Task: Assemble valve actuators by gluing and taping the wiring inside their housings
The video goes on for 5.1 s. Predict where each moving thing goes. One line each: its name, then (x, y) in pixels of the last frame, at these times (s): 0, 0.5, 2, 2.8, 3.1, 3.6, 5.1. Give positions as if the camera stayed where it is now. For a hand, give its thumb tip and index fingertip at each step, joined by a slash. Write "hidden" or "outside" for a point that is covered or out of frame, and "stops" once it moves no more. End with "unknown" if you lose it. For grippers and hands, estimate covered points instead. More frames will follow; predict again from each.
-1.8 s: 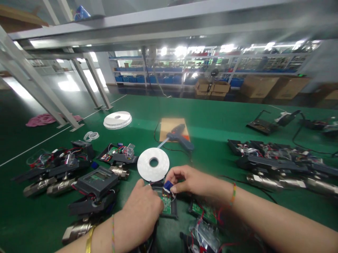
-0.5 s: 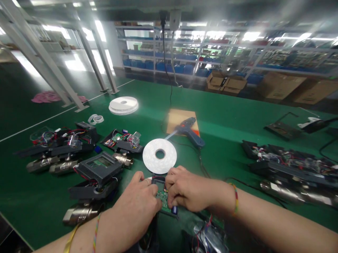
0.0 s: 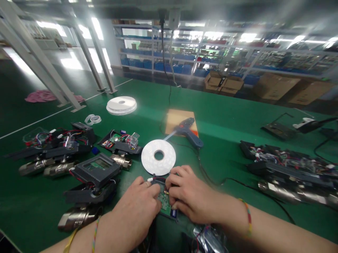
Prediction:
black actuator cover with circuit board: (97, 169) (97, 169) (102, 166) (100, 171) (113, 173) (129, 187) (134, 186)
black valve actuator body: (88, 199) (88, 199) (95, 189) (71, 210) (61, 247) outside hidden
blue wired capacitor: hidden hidden hidden hidden (102, 250) (106, 246) (129, 241)
left hand: (155, 209)/(154, 214) (150, 207)/(151, 216) (97, 185)/(74, 158) (95, 199)/(52, 183) (88, 234)/(28, 222) (83, 240)/(28, 222) unknown
right hand: (173, 205)/(175, 207) (176, 221)/(177, 216) (149, 166)/(146, 154) (99, 181)/(104, 163) (97, 192)/(108, 168) (134, 174)/(136, 171) (135, 170)/(130, 158)

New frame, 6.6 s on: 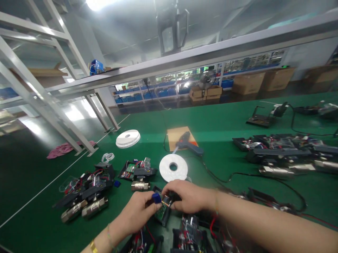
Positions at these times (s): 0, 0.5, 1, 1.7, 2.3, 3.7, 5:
white tape roll: (173, 167) (173, 168) (151, 161) (143, 179) (142, 178) (142, 201) (142, 195)
black actuator cover with circuit board: (163, 209) (155, 205) (155, 205) (155, 205) (155, 205) hidden hidden
blue wired capacitor: (157, 197) (168, 206) (164, 207) (156, 211) (160, 216) (164, 201) (168, 192)
left hand: (159, 203)/(157, 211) (171, 176)/(173, 168) (156, 168)/(153, 154) (147, 188)/(147, 171) (147, 182)/(148, 167) (155, 209)/(160, 189) (155, 202)/(153, 180)
right hand: (173, 210)/(162, 199) (169, 214)/(168, 209) (167, 214)/(164, 207) (161, 216)/(157, 213) (164, 221)/(159, 217) (167, 205)/(164, 206) (170, 194)/(171, 197)

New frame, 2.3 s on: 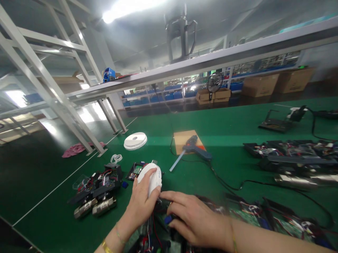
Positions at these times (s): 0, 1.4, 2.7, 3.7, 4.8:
white tape roll: (149, 181) (149, 203) (150, 197) (123, 211) (123, 211)
black actuator cover with circuit board: (161, 211) hidden hidden (169, 211) (171, 216)
blue wired capacitor: (168, 220) (172, 205) (176, 196) (171, 212) (172, 223)
left hand: (155, 185)/(155, 170) (163, 212)/(168, 193) (163, 205)/(161, 183) (161, 223)/(166, 226) (163, 224)/(166, 225)
right hand: (172, 225)/(167, 221) (175, 210)/(172, 210) (178, 198)/(179, 202) (176, 213)/(173, 216) (178, 226)/(180, 229)

